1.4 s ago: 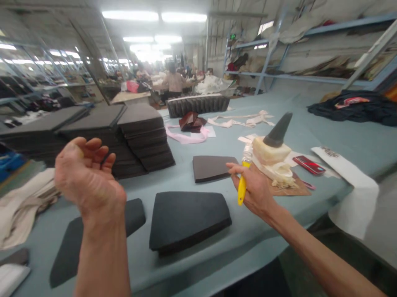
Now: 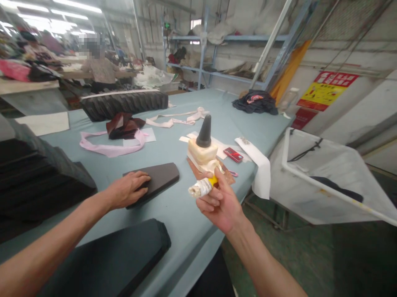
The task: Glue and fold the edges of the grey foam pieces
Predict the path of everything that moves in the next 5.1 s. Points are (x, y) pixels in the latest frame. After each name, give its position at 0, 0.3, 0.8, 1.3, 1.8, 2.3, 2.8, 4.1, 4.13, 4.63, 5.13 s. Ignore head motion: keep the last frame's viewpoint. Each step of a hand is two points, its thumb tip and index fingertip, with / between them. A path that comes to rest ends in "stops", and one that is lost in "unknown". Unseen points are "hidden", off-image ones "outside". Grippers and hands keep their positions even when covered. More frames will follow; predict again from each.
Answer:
yellow-handled glue brush: (210, 183) (213, 193) (216, 196) (220, 192) (225, 189) (222, 201) (221, 207) (298, 249) (301, 251) (354, 261) (328, 260)
left hand: (146, 188)/(151, 182) (147, 188)/(152, 181) (151, 186)/(152, 181) (153, 187)/(151, 180) (173, 177)/(166, 184) (191, 230)/(178, 243) (189, 235)/(183, 252) (235, 249)/(233, 266) (237, 248)/(234, 265) (262, 262)/(260, 287) (254, 256)/(258, 261)
right hand: (212, 163)/(209, 180) (213, 170)/(213, 190) (227, 179)/(220, 189) (235, 183)/(226, 193) (240, 176)/(227, 188) (239, 187)/(227, 198) (234, 193)/(227, 202) (314, 245)/(288, 250) (312, 248)/(288, 253) outside/(366, 265) (349, 260)/(329, 269)

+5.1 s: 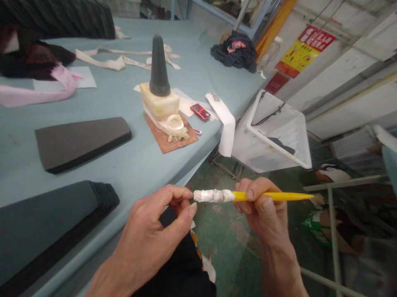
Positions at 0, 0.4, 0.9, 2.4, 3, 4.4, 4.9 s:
yellow-handled glue brush: (247, 196) (242, 199) (240, 211) (212, 194) (329, 211) (218, 197) (324, 199)
left hand: (188, 203)/(191, 207) (182, 201)/(187, 209) (175, 201)/(178, 209) (173, 211)/(180, 223) (174, 208)/(170, 221) (190, 217)/(186, 231) (190, 216)/(182, 232)
right hand: (262, 194)/(246, 203) (250, 201)/(240, 208) (254, 217)/(250, 225) (219, 176)/(215, 187) (335, 186)/(290, 203) (230, 179)/(225, 192) (323, 176)/(306, 194)

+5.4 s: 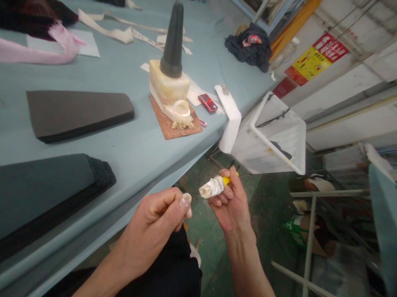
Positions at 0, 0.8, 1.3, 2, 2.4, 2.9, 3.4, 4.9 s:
yellow-handled glue brush: (222, 182) (227, 184) (236, 190) (302, 203) (221, 187) (219, 184) (220, 187) (283, 209)
left hand: (194, 194)/(178, 227) (184, 205)/(189, 215) (180, 201)/(185, 202) (173, 194)/(172, 205) (179, 189)/(169, 226) (189, 199)/(188, 211) (197, 199)/(198, 209) (192, 210)/(188, 216)
right hand: (231, 163)/(224, 178) (245, 168)/(231, 181) (248, 178)/(233, 191) (319, 184)/(287, 202) (231, 168)/(223, 182) (221, 167)/(220, 182) (229, 163)/(222, 181) (314, 186)/(290, 211)

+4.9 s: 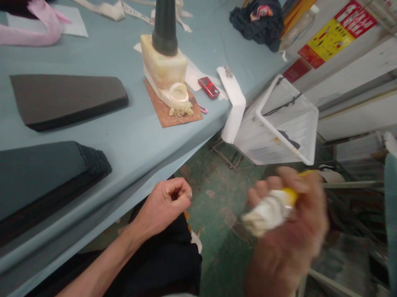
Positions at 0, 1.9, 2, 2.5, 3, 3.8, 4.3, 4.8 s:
yellow-handled glue brush: (287, 198) (202, 83) (199, 81) (193, 83) (193, 80) (202, 82) (188, 77) (192, 83)
left hand: (188, 199)/(184, 206) (189, 191)/(190, 199) (191, 191)/(190, 201) (187, 193)/(192, 197) (190, 195)/(190, 202) (193, 196)/(189, 205) (190, 195)/(193, 199) (190, 196)/(191, 202)
right hand: (328, 172)/(295, 200) (194, 65)/(195, 89) (192, 67)/(193, 89) (185, 74)/(189, 95) (186, 71)/(189, 94) (197, 60)/(197, 85) (179, 77)/(187, 91) (176, 72)/(187, 91)

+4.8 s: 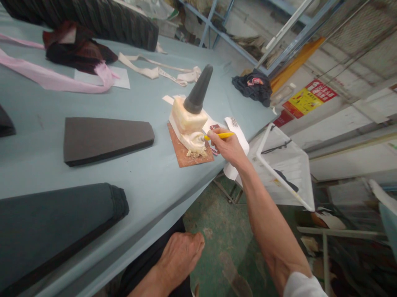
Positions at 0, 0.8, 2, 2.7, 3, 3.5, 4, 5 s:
yellow-handled glue brush: (216, 137) (222, 143) (229, 138) (224, 139) (230, 138) (233, 142) (260, 182) (282, 233)
left hand: (198, 242)/(198, 250) (203, 235)/(197, 251) (198, 234)/(197, 247) (202, 233)/(191, 254) (201, 232)/(190, 253) (205, 231)/(192, 254) (200, 249)/(187, 263) (213, 267)/(204, 258)
right hand: (206, 130)/(210, 140) (218, 142)/(216, 144) (227, 132)/(225, 137) (222, 130)/(221, 138) (234, 125)/(228, 138) (240, 127)/(234, 140) (280, 174)/(262, 179) (314, 237)/(278, 228)

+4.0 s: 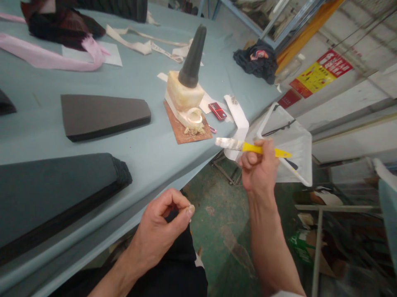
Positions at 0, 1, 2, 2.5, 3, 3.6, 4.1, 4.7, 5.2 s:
yellow-handled glue brush: (251, 148) (267, 186) (163, 108) (130, 87) (89, 71) (70, 69) (65, 69) (86, 75) (110, 76)
left hand: (194, 205)/(183, 216) (203, 212)/(198, 211) outside (62, 104)/(46, 115) (74, 117)/(62, 130) (73, 117)/(66, 130) (75, 118)/(66, 131) stops
right hand: (269, 135)/(254, 146) (294, 184)/(265, 184) (171, 89)/(169, 108) (128, 65)/(137, 86) (72, 51)/(95, 77) (40, 53)/(71, 77) (29, 51)/(66, 78) (62, 61)/(87, 81) (88, 63)/(112, 84)

